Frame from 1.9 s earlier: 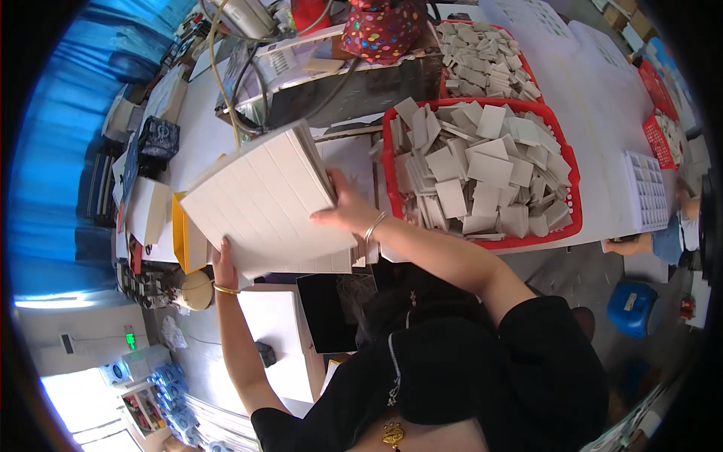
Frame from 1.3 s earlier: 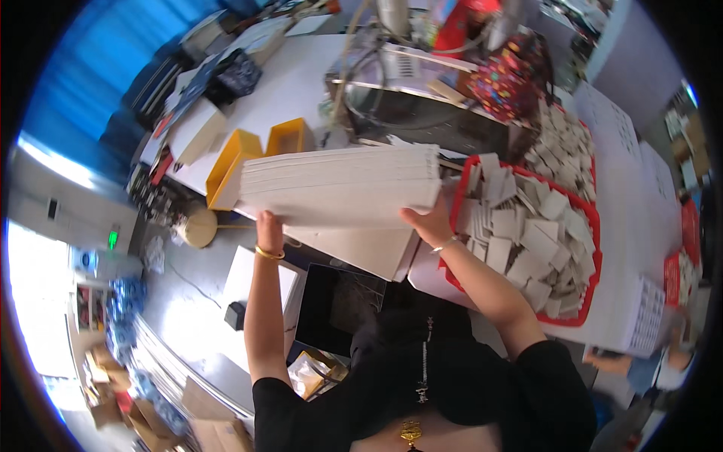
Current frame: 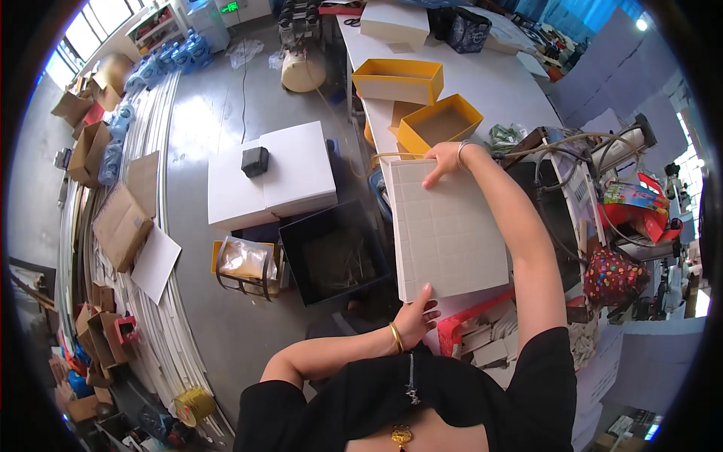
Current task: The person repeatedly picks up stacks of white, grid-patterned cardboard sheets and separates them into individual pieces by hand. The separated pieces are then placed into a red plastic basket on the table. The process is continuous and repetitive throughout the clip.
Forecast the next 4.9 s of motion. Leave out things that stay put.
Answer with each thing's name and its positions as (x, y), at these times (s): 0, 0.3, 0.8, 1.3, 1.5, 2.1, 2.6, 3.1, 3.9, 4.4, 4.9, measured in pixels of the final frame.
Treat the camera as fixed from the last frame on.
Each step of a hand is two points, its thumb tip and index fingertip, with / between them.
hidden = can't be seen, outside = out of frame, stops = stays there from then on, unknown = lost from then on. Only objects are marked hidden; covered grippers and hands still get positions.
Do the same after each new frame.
bunch of narrow cardboard edge strips: hidden hidden hidden hidden hidden (389, 251) (390, 265) (339, 238) hidden hidden hidden
left hand: (428, 286)/(431, 296) (389, 277)/(404, 286) (412, 245)/(416, 250) (394, 233)/(405, 242) (390, 231)/(400, 244) (384, 238)/(399, 247) (387, 248)/(397, 258) (353, 234)/(334, 239) (396, 186)/(402, 201) (380, 192)/(400, 198) (378, 193)/(394, 200)
right hand: (429, 189)/(429, 173) (453, 175)/(463, 140) (490, 236)/(492, 227) (491, 230)/(504, 210) (438, 239)/(455, 206) (424, 251)/(429, 221) (429, 253)/(433, 222) unknown

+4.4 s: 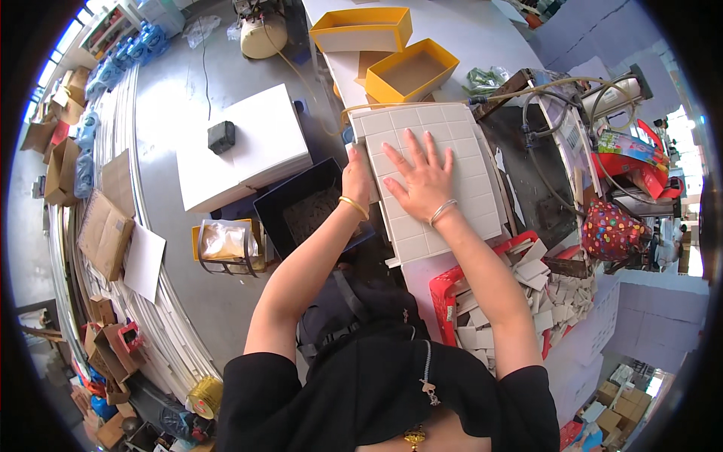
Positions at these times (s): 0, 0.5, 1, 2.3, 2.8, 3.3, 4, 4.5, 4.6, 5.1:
stack of grid-scored cardboard sheets: (429, 178) (431, 178) hidden (426, 177) (418, 175) (420, 169) (412, 166) (412, 166) (413, 166) (423, 166)
bunch of narrow cardboard edge strips: (360, 166) (358, 167) (320, 195) hidden hidden hidden hidden hidden hidden hidden
bundle of large cardboard pieces: hidden hidden hidden hidden hidden hidden hidden (370, 202) (365, 205) (350, 208)
left hand: (349, 149)/(372, 153) (347, 151)/(366, 156) (331, 188)/(320, 196) (330, 186)/(319, 176) (390, 201)/(397, 214) (389, 196)/(393, 210) (376, 173)/(372, 198) (367, 177)/(372, 194) (367, 179)/(371, 198) (351, 188)/(356, 191)

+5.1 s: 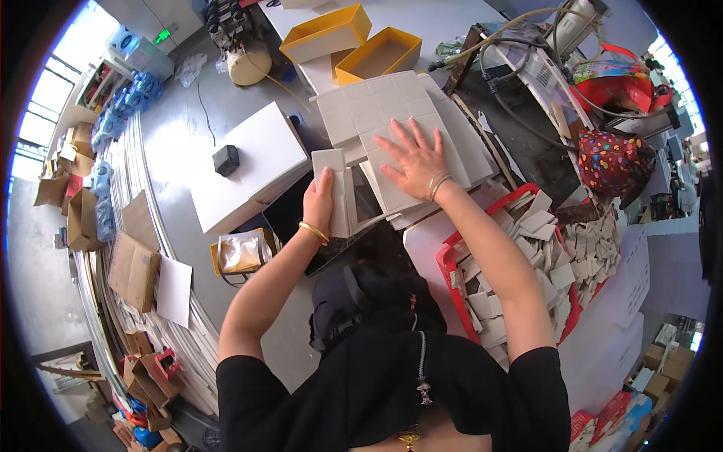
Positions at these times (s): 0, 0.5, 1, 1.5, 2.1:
bundle of large cardboard pieces: (332, 190) (375, 193) (580, 248) (588, 250) (565, 238)
bundle of small cardboard pieces: hidden (450, 160) (563, 261) (596, 303) (598, 278)
left hand: (327, 170)/(337, 175) (367, 178)/(368, 153) (573, 202)/(583, 214) (597, 226)/(591, 236) (572, 214)/(565, 222)
right hand: (385, 167)/(380, 136) (466, 141)/(441, 151) (565, 280)/(590, 265) (590, 303)/(603, 300) (601, 268)/(605, 282)

